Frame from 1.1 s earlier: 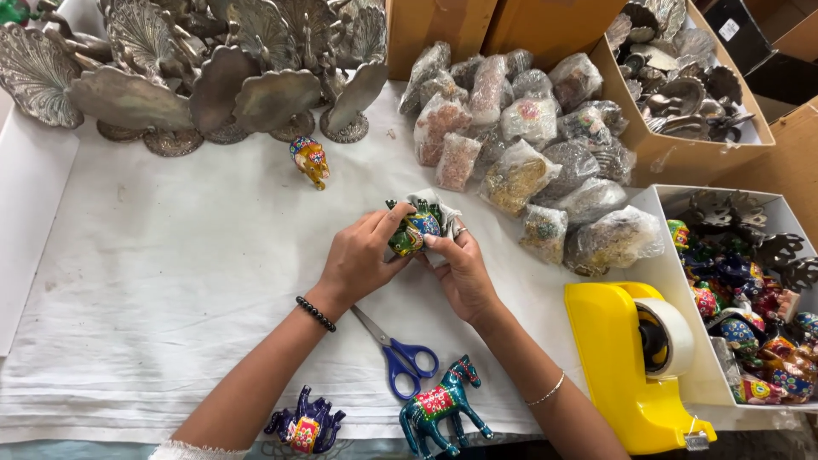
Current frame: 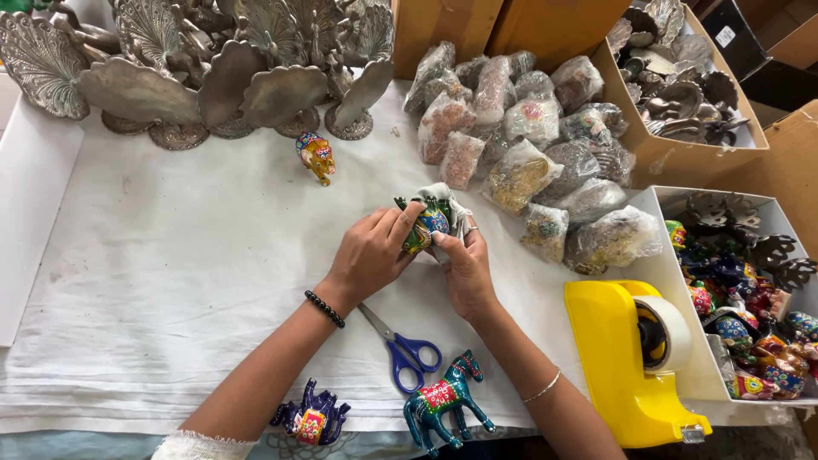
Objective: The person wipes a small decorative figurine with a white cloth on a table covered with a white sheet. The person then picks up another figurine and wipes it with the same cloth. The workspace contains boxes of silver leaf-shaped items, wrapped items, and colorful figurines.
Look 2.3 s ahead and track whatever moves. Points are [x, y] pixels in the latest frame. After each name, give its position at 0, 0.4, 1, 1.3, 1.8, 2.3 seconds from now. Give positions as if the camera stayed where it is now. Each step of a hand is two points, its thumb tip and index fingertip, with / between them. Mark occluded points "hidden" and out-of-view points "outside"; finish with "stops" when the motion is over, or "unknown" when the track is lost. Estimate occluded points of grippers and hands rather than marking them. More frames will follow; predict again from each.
left hand: [414, 250]/[418, 200] [418, 246]/[420, 196] [409, 233]/[413, 214] [409, 234]/[411, 219] [406, 231]/[406, 217] [416, 236]/[418, 218]
right hand: [438, 234]/[441, 204] [436, 228]/[446, 199] [432, 228]/[460, 190] [430, 229]/[457, 191] stops

